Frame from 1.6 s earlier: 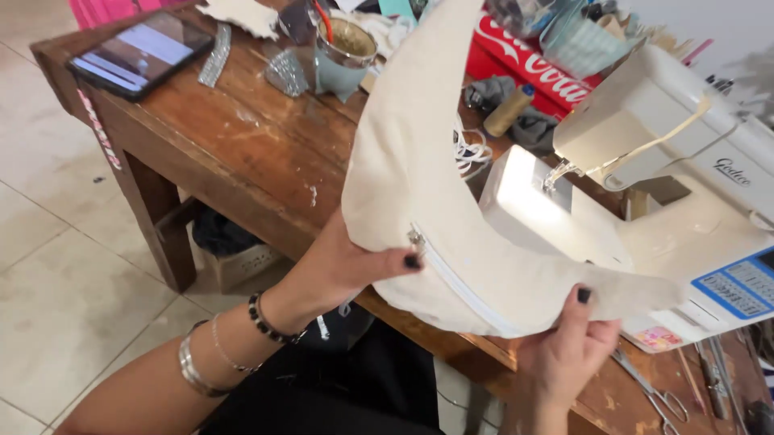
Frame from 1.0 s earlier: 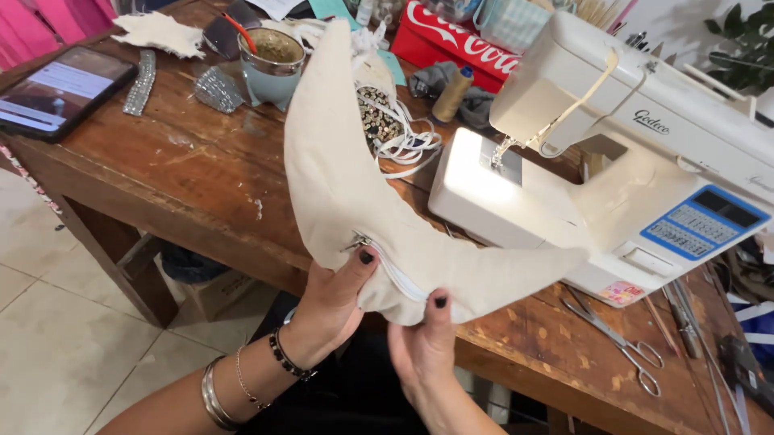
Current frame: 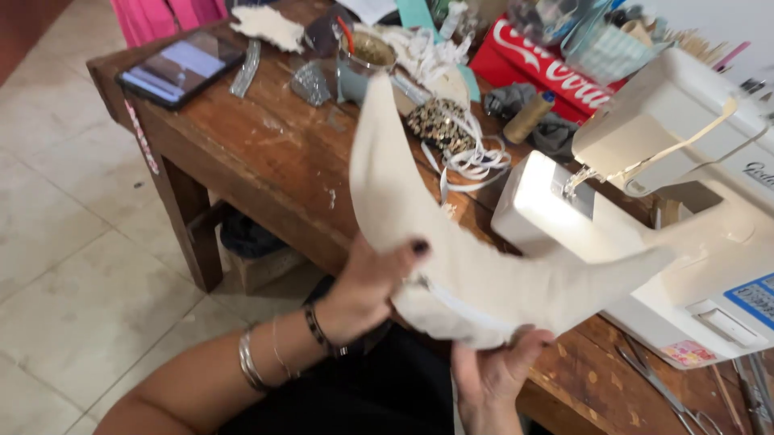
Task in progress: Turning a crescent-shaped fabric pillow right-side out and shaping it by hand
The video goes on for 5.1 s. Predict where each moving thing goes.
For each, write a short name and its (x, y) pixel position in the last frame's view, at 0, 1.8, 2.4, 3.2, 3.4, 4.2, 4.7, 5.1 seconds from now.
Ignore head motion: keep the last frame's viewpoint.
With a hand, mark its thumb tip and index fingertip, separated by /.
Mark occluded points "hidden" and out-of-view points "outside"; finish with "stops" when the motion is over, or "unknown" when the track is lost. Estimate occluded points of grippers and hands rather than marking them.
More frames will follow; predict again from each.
cream crescent-shaped fabric pillow with zipper: (457, 272) (394, 396) outside (441, 433) (430, 351) (510, 304) (469, 256) (470, 266)
left hand: (434, 261)/(431, 240) (374, 287)/(382, 285) (377, 381)/(364, 388) (403, 397)/(392, 408) (356, 268)/(375, 273) (400, 184)/(382, 126) (394, 321)/(372, 319) (366, 352)/(375, 343)
right hand: (535, 334)/(513, 267) outside (594, 425)/outside (579, 386)/outside outside/(539, 327) (542, 358)/(547, 351) (487, 288)/(480, 251) (444, 290)/(434, 222)

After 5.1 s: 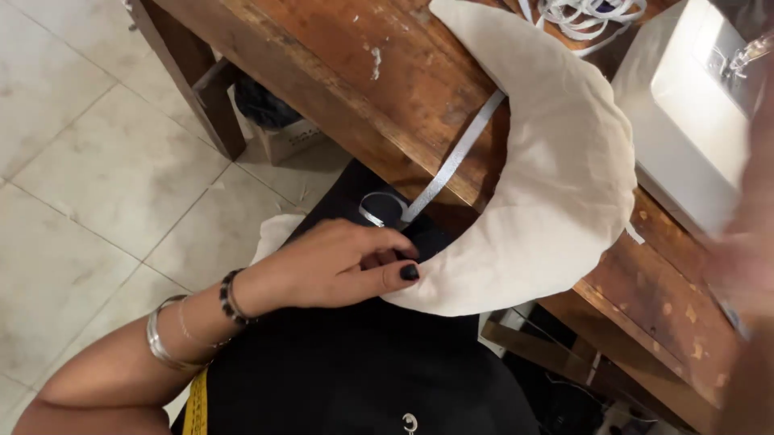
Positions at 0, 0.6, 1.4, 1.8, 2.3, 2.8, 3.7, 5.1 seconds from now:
cream crescent-shaped fabric pillow with zipper: (566, 181) (536, 196) (619, 193) (630, 144) (593, 71) (560, 132) (478, 265) (368, 343)
left hand: (416, 282)/(420, 260) (396, 245)/(393, 275) (474, 278)/(584, 223) (432, 236)/(542, 197) (567, 154)/(545, 108) (510, 207)/(470, 167) (506, 231)/(461, 211) (404, 375)/(378, 332)
right hand: (538, 223)/(525, 112) (523, 105)/(512, 57) outside outside (638, 72)/(677, 10) (586, 149)/(585, 60) (516, 121)/(527, 109) (493, 373)/(481, 358)

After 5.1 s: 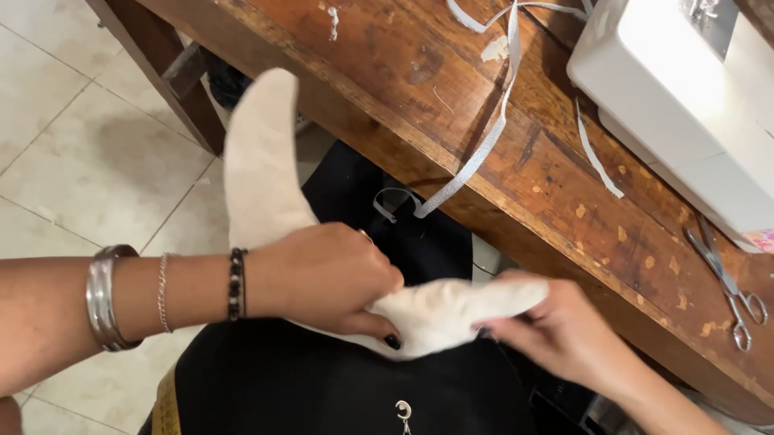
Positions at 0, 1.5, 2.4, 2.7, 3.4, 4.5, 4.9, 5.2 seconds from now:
cream crescent-shaped fabric pillow with zipper: (357, 308) (443, 273) (497, 100) (502, 162) outside (505, 89) (513, 76) (550, 18)
left hand: (394, 337)/(367, 298) (415, 346)/(431, 245) (499, 197)/(505, 56) (519, 201)/(518, 136) (445, 223)/(437, 213) (500, 94)/(530, 40) (493, 111)/(549, 33) (477, 76)/outside
right hand: (481, 328)/(470, 316) (490, 305)/(485, 259) (433, 249)/(472, 186) (446, 247)/(464, 197) (555, 191)/(558, 163) (574, 203)/(555, 199) (565, 246)/(562, 197) (703, 76)/(712, 45)

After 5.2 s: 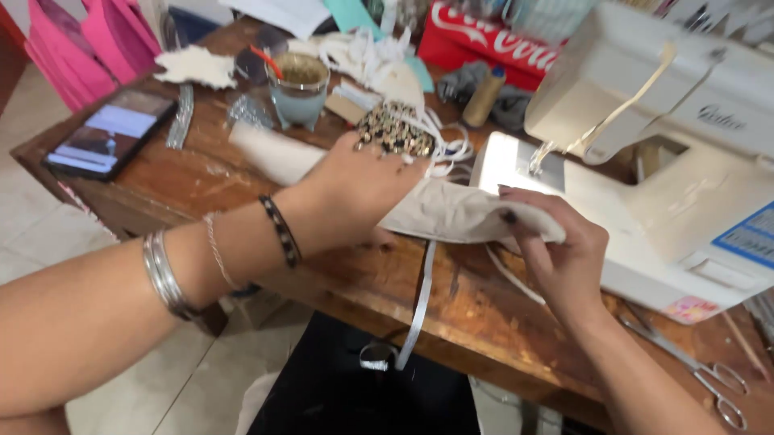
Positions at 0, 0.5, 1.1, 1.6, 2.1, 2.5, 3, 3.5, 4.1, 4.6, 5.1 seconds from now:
cream crescent-shaped fabric pillow with zipper: (417, 205) (402, 236) (374, 260) (366, 239) (365, 235) (355, 228) (331, 233) (365, 213) (358, 225) (389, 244) (378, 249)
left hand: (390, 244)/(425, 161) (361, 239)/(398, 208) (321, 227)/(381, 230) (316, 225)/(316, 192) (294, 249)/(303, 207) (321, 253)/(321, 248) (288, 188)/(304, 173) (353, 199)/(342, 132) (363, 167)/(367, 121) (414, 208)/(392, 125) (400, 215)/(395, 102)
right hand: (513, 220)/(507, 204) (599, 151)/(599, 149) (504, 228)/(498, 212) (471, 312)/(464, 257) (438, 323)/(425, 250) (423, 297)/(407, 242) (400, 308)/(370, 298) (405, 288)/(417, 219) (394, 298)/(404, 225) (431, 100)/(432, 78) (409, 151)/(430, 118)

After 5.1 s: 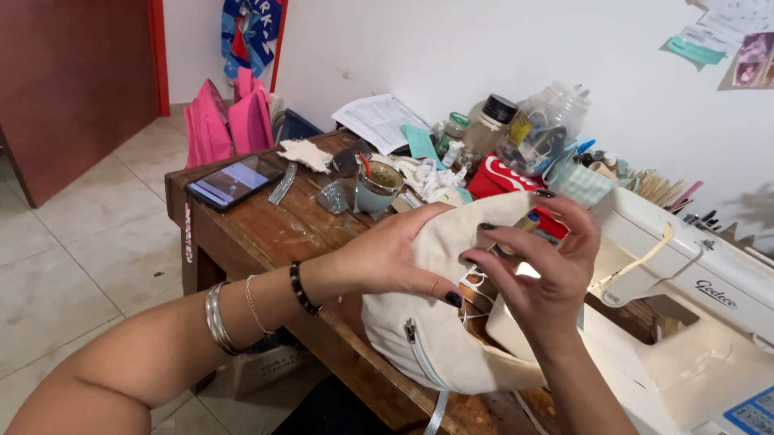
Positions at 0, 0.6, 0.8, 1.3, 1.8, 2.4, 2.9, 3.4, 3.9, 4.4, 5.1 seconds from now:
cream crescent-shaped fabric pillow with zipper: (429, 320) (430, 326) (426, 322) (430, 328) (420, 318) (399, 300) (393, 298) (390, 308) (392, 311) (386, 321) (371, 291)
left hand: (456, 296)/(465, 218) (460, 300)/(466, 226) (447, 293)/(453, 220) (458, 303)/(459, 223) (435, 281)/(438, 229) (407, 241)/(406, 203) (392, 240)/(399, 206) (388, 253)/(392, 224) (392, 261)/(396, 225) (365, 284)/(366, 215) (364, 217)/(367, 188)
right hand: (471, 252)/(493, 233) (469, 252)/(481, 252) (574, 212)/(575, 215) (476, 251)/(482, 252) (529, 271)/(532, 276) (457, 365)/(456, 329) (511, 297)/(505, 291) (569, 275)/(563, 266) (491, 306)/(491, 307) (581, 358)/(586, 347) (625, 343)/(645, 364)

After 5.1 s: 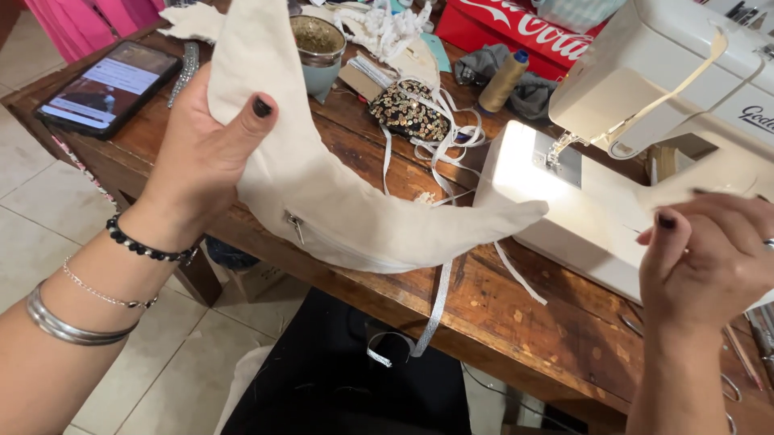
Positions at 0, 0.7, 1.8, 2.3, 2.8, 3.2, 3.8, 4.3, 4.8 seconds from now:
cream crescent-shaped fabric pillow with zipper: (321, 199) (383, 199) (373, 205) (377, 197) (378, 204) (369, 223) (373, 315) (376, 332) (375, 318)
left hand: (267, 106)/(273, 55) (188, 156)/(231, 141) (400, 201)/(425, 187) (390, 209)/(398, 173) (356, 230)/(342, 200) (335, 312)/(310, 194) (380, 367)/(369, 287) (378, 393)/(392, 324) (362, 311)/(389, 280)
right hand: (632, 199)/(652, 218) (477, 281)/(466, 273) (433, 317)/(393, 226) (437, 205)/(433, 203) (401, 197)/(394, 175) (405, 303)/(402, 242) (436, 308)/(436, 298) (525, 272)/(517, 272) (400, 328)/(402, 329)

